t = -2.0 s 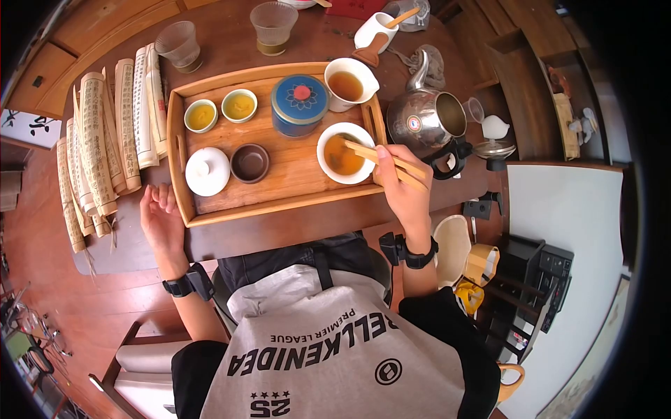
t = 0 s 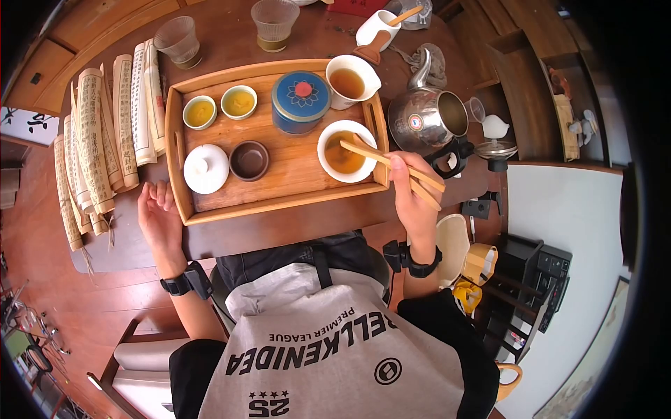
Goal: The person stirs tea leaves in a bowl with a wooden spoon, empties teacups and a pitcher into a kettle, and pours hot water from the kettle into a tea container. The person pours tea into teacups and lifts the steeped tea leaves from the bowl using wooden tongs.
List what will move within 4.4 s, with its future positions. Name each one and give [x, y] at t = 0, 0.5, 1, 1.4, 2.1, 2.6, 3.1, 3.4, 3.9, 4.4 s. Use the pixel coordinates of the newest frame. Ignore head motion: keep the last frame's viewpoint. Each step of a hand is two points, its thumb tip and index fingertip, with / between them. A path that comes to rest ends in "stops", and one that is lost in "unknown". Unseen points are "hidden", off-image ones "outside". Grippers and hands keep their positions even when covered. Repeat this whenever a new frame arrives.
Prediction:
light wooden tea spoon: [396, 163] [378, 160] [394, 164] [383, 169] [368, 176] [380, 165] [379, 163] [396, 161] [383, 158] [384, 156]
wooden tea stick: [401, 173] [383, 170] [398, 175] [385, 176] [378, 181] [386, 177] [382, 175] [397, 173] [389, 172] [389, 172]
right hand: [394, 159]/[390, 157] [375, 153]/[372, 153] [395, 155]/[388, 155] [378, 160]/[377, 159] [363, 176]/[362, 168] [372, 161]/[372, 156] [373, 157]/[371, 157] [392, 154]/[389, 153] [379, 151]/[375, 148] [376, 149]/[374, 152]

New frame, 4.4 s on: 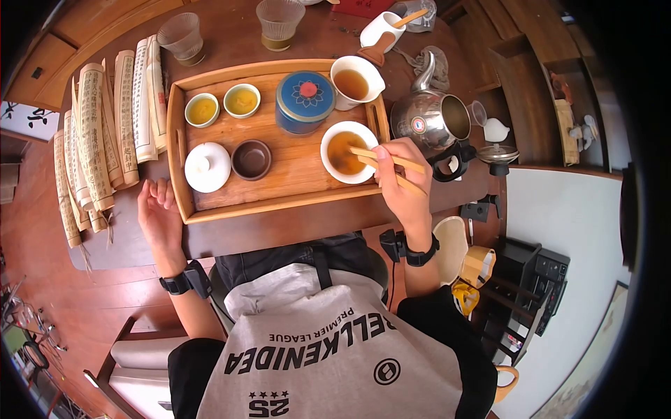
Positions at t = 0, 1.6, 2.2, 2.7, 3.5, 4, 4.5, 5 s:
light wooden tea spoon: [387, 158] [402, 168] [385, 159] [398, 164] [389, 161] [394, 167] [402, 173] [405, 178]
wooden tea stick: [392, 174] [405, 181] [391, 175] [399, 179] [399, 178] [396, 175] [406, 184] [405, 188]
right hand: [379, 151]/[378, 154] [401, 160]/[398, 159] [379, 152]/[377, 152] [397, 158]/[390, 158] [393, 153]/[391, 154] [402, 157]/[395, 160] [418, 167]/[405, 171] [422, 174]/[407, 178]

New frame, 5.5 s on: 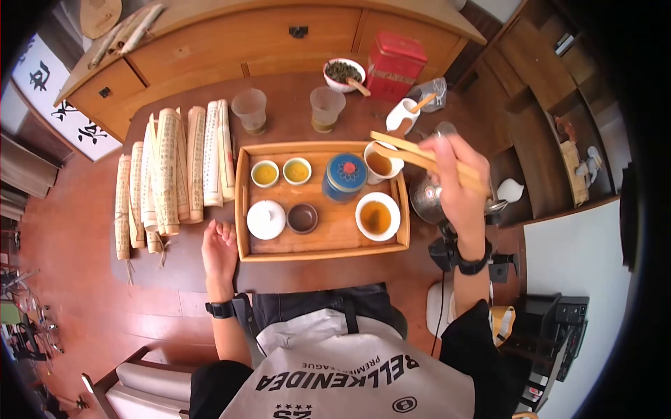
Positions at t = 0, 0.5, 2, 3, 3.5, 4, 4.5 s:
light wooden tea spoon: [425, 153] [344, 87] [338, 92] stops
wooden tea stick: [429, 166] [340, 90] [232, 106] stops
left hand: [210, 221]/[216, 232] [211, 223]/[217, 236] [212, 220]/[217, 232] [212, 221]/[217, 233] [209, 222]/[216, 234] [312, 269]/[305, 270] [330, 294]/[326, 288]
right hand: [435, 140]/[424, 149] [341, 58]/[345, 68] [417, 286]/[419, 289] [514, 397]/[503, 388] [413, 354]/[416, 343] [273, 331]/[256, 303] [323, 286]/[314, 272]

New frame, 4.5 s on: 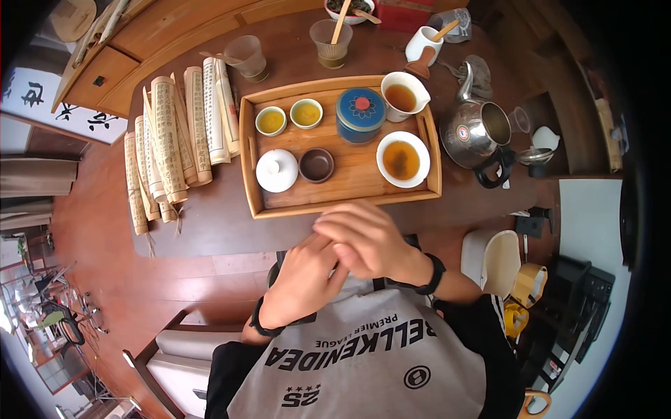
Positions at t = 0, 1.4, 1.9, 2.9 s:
white porcelain lid: [277, 171] [247, 178] [269, 176] [302, 167]
left hand: [347, 255]/[343, 247] [236, 183]/[234, 170] [268, 179]/[259, 172] [305, 171]/[298, 160]
right hand: [336, 247]/[326, 230] [468, 196]/[452, 191] stops

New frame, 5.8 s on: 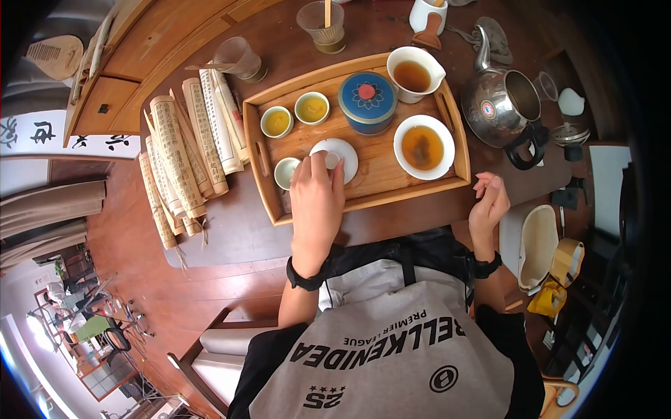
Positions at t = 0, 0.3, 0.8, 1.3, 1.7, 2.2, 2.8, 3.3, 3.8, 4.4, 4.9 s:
light wooden tea spoon: [327, 12] [327, 12] [327, 12] [327, 12] [327, 12] [327, 12] [327, 12] [327, 12] [327, 12] [324, 6] outside
white porcelain lid: [333, 161] [333, 161] [334, 160] [334, 162] [282, 172] [288, 175] stops
left hand: [338, 162]/[328, 158] [339, 161]/[327, 158] [340, 159]/[327, 160] [338, 162]/[327, 161] [280, 175]/[273, 173] [289, 177]/[280, 172] [236, 217]/[255, 234] [245, 227]/[267, 243] [253, 228]/[266, 246] [256, 228]/[267, 245] [259, 223]/[271, 242]
right hand: [496, 177]/[478, 175] [495, 177]/[478, 175] [495, 177]/[478, 175] [495, 177]/[478, 175] [495, 177]/[478, 176] [495, 177]/[478, 176] [493, 176]/[477, 176] [492, 174]/[483, 169] [360, 49]/[343, 31] outside outside

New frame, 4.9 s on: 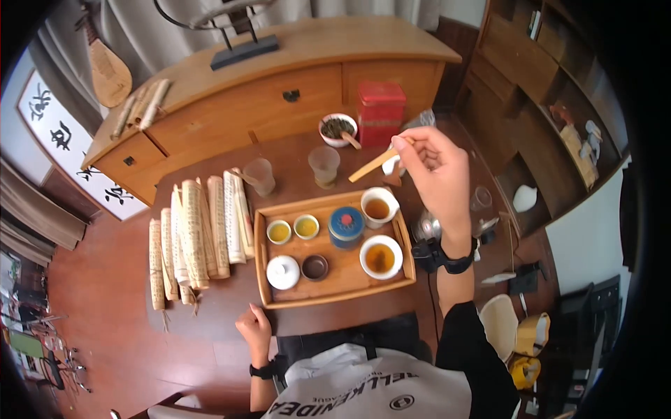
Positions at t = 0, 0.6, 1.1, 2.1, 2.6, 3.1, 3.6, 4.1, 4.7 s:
light wooden tea spoon: [377, 161] [392, 235] hidden hidden [388, 239] [383, 241] [384, 236] [379, 236] [385, 239]
right hand: [394, 141]/[395, 141] [393, 230]/[397, 227] [381, 243]/[389, 239] [384, 238]/[392, 238] [391, 237]/[398, 235] [382, 240]/[388, 237] [385, 235]/[393, 233] [380, 236]/[386, 232] [386, 238]/[391, 236]

